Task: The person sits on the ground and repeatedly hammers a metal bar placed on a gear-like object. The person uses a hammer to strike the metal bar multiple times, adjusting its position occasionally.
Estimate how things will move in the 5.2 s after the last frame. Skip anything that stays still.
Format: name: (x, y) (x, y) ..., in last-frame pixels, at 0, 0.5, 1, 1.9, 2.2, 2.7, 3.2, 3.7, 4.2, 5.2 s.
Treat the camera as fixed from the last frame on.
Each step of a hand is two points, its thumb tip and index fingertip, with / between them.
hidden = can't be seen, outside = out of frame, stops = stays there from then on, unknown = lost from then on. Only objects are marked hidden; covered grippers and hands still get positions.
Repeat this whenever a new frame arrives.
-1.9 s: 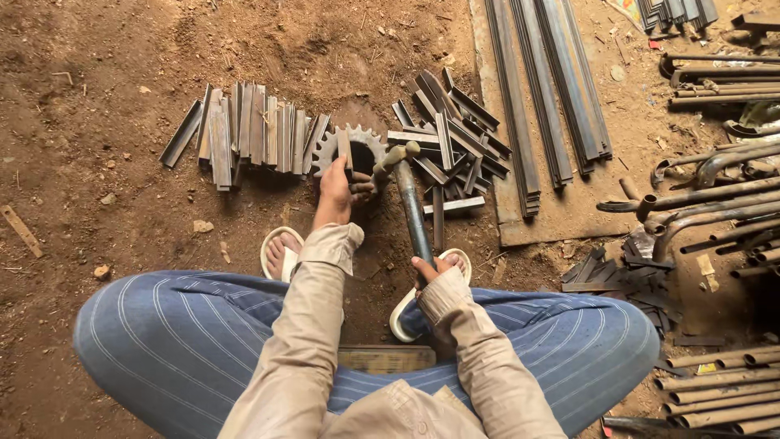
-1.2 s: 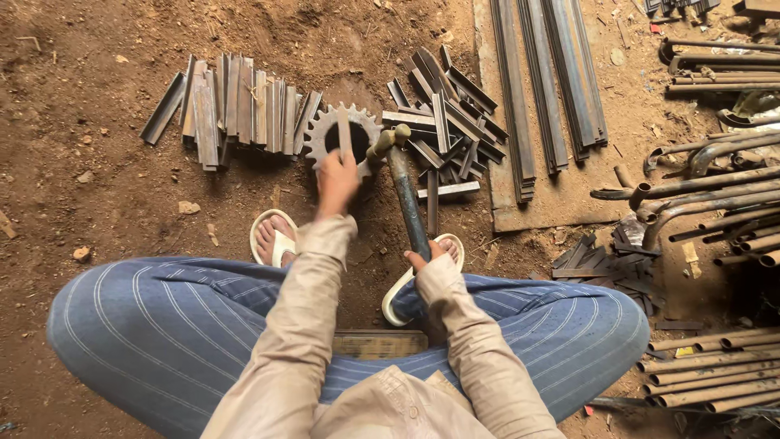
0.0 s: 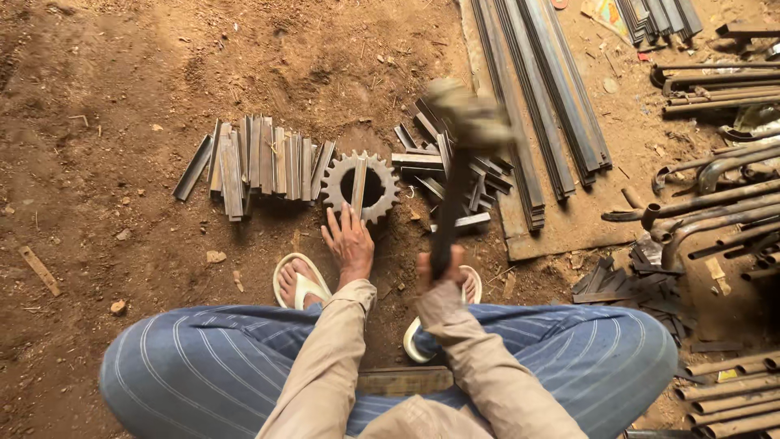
ball-peen hammer: (459, 171) (415, 212) (411, 217) (467, 169) (390, 189) (414, 209) (416, 215) stops
left hand: (362, 225)/(350, 209) (355, 207)/(353, 204) (360, 164)/(368, 178) (361, 213)/(349, 213) (357, 212)/(350, 214) (357, 216)/(338, 212) (349, 213)/(344, 215) (351, 212)/(333, 222) (356, 224)/(344, 224) (362, 217)/(358, 215)
right hand: (419, 252)/(429, 249) (415, 280)/(435, 269) (415, 286)/(434, 277) (422, 260)/(437, 252) (393, 259)/(408, 255) (415, 274)/(430, 269) (414, 281)/(430, 279) (413, 282)/(428, 282) stops

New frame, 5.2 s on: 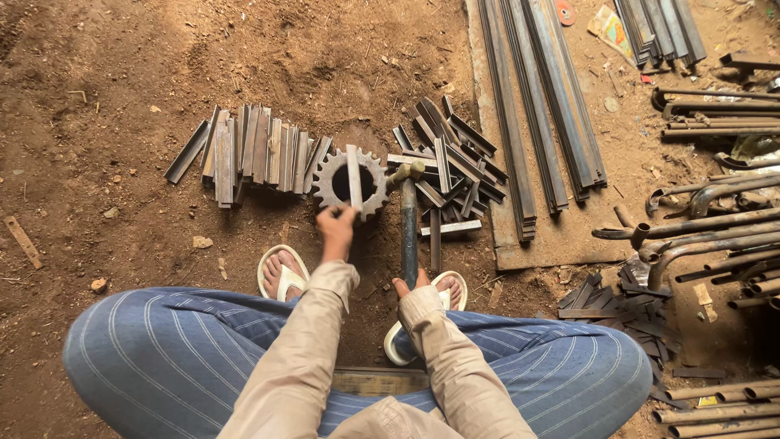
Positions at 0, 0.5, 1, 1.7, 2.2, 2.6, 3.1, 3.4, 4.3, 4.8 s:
ball-peen hammer: (408, 217) (407, 217) (408, 216) (396, 205) (363, 199) (390, 216) (397, 218) (395, 219) (390, 220) (393, 210)
short brown angle-iron bar: (353, 178) (352, 161) (345, 172) (342, 167) (339, 183) (341, 179) (343, 181) (344, 176) (362, 132) (222, 154)
left hand: (354, 210)/(351, 208) (349, 165)/(349, 168) (340, 189)/(337, 186) (351, 201)/(337, 198) (337, 203)/(335, 205) (331, 202)/(318, 209) (331, 206)/(330, 209) (344, 186)/(338, 190) (373, 161)/(366, 164) (248, 154)/(227, 157)
right hand: (396, 281)/(411, 276) (394, 279)/(407, 278) (393, 278)/(406, 277) (392, 275)/(413, 264) (373, 267)/(393, 253) (390, 282)/(410, 273) (393, 281)/(411, 280) (394, 284)/(412, 277) (388, 286)/(406, 277) (415, 274)/(425, 238)

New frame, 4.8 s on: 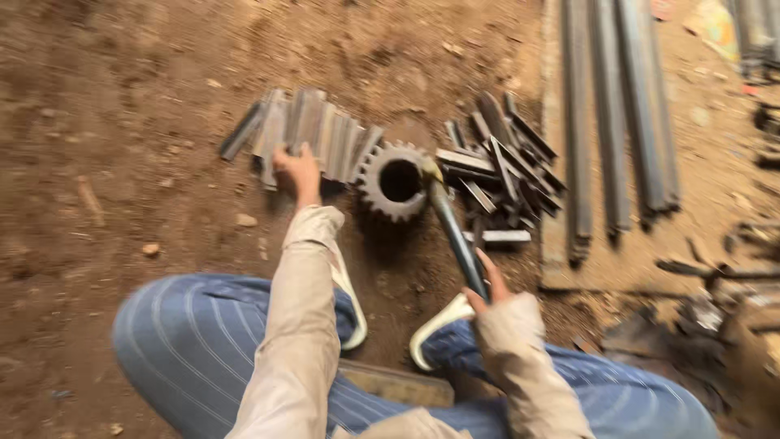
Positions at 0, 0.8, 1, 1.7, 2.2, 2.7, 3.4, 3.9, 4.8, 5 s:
ball-peen hammer: (450, 224) (450, 250) (452, 246) (446, 252) (460, 248) (442, 222) (404, 218) (628, 152) (505, 176) (405, 216)
short grey angle-iron bar: hidden hidden hidden (281, 203) (308, 202) (369, 220) (373, 216) stops
left hand: (304, 147)/(284, 148) (273, 195)/(262, 188) (275, 194)/(268, 192) (272, 202)/(248, 187) (323, 216)/(324, 215) (368, 247)/(351, 239) (372, 237)/(355, 238) (376, 236)/(357, 237) (378, 236)/(367, 235) (380, 235)/(366, 234)
right hand: (467, 296)/(481, 258) (464, 297)/(469, 264) (463, 294)/(468, 260) (465, 300)/(477, 262) (463, 306)/(482, 285) (444, 271)/(451, 273) (407, 270)/(417, 262) (492, 262)/(493, 246) (439, 265)/(450, 257) (419, 287)/(431, 283)

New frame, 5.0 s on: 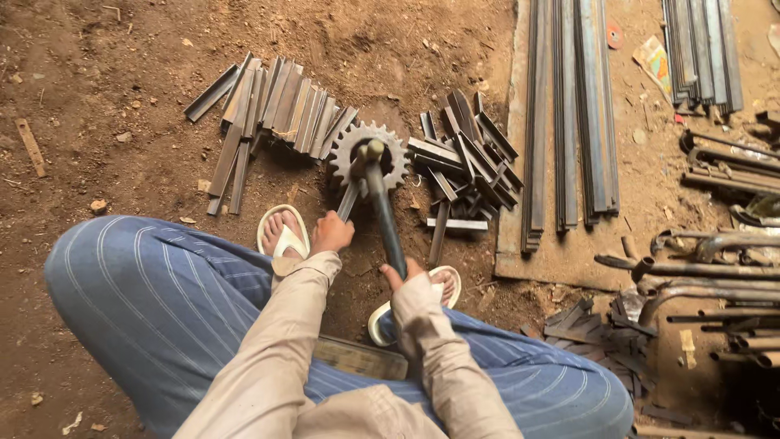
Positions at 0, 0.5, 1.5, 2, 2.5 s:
ball-peen hammer: (380, 204) (415, 216) (470, 190) (435, 167) (408, 201)
short grey angle-iron bar: (347, 202) (374, 145) (354, 202) stops
left hand: (350, 223)/(335, 221) (350, 143)/(368, 130) (368, 222)/(357, 228) (372, 220)/(357, 214) (362, 214)/(352, 217)
right hand: (386, 272)/(397, 271) (404, 279)/(418, 278) (411, 266)/(418, 266) (422, 268)/(423, 273) (402, 280)/(409, 276)

